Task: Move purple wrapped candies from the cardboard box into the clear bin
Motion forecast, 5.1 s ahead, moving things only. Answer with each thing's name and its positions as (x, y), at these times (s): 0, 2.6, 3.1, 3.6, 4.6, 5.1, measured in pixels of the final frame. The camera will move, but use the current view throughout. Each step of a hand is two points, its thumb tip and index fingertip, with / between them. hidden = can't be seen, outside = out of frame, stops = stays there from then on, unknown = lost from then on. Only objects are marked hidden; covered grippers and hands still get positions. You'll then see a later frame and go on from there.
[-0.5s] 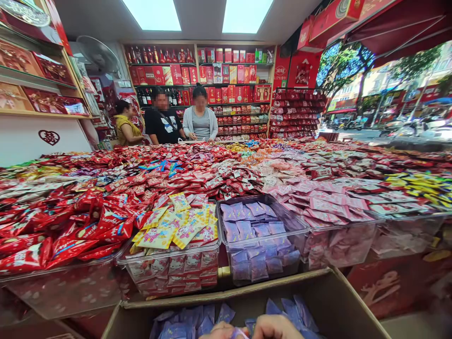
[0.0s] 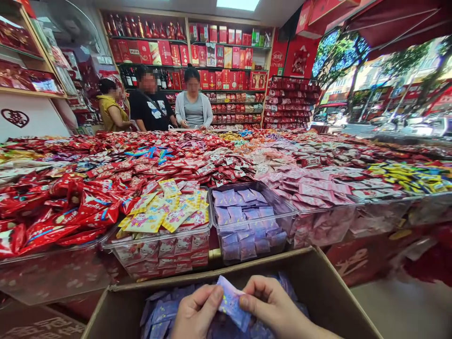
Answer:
purple wrapped candy: hidden hidden hidden (223, 327) (228, 295) (221, 296)
right hand: (240, 300)/(249, 305) (252, 208)/(247, 207) (240, 217)/(239, 216) (226, 334)/(228, 323) (234, 299)/(239, 299) (237, 331)/(230, 306)

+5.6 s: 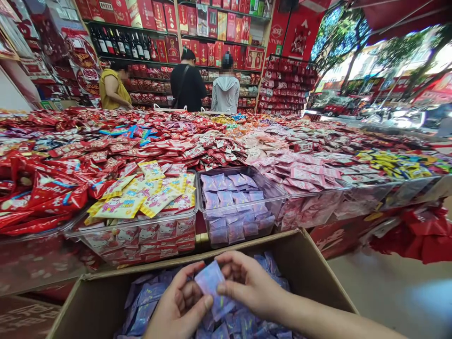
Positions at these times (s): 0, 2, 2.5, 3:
right hand: (218, 292)/(215, 264) (202, 318)/(205, 325) unknown

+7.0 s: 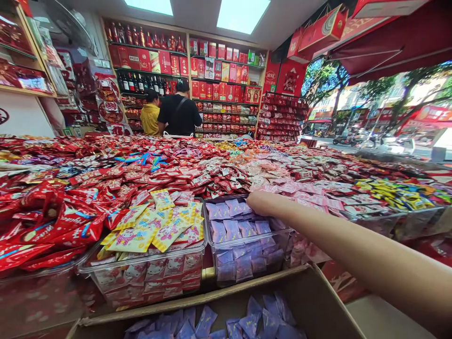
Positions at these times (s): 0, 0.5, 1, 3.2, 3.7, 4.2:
purple wrapped candy: hidden hidden outside (221, 209) hidden hidden
right hand: (254, 205)/(252, 208) outside outside (223, 219)/(225, 214) outside outside

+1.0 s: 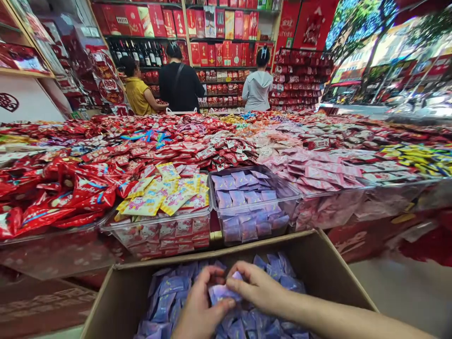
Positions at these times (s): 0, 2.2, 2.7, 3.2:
purple wrapped candy: (225, 292) (224, 180) hidden hidden
right hand: (228, 285)/(230, 288) (226, 189)/(228, 185) (234, 295)/(235, 307) (227, 317)/(233, 309)

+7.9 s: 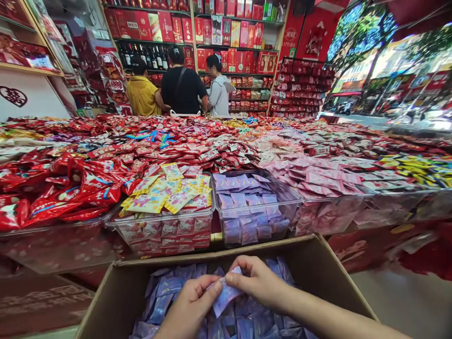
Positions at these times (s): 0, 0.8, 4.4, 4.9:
right hand: (224, 279)/(230, 282) (245, 288)/(231, 292) (271, 199)/(267, 194) (271, 196)/(267, 193)

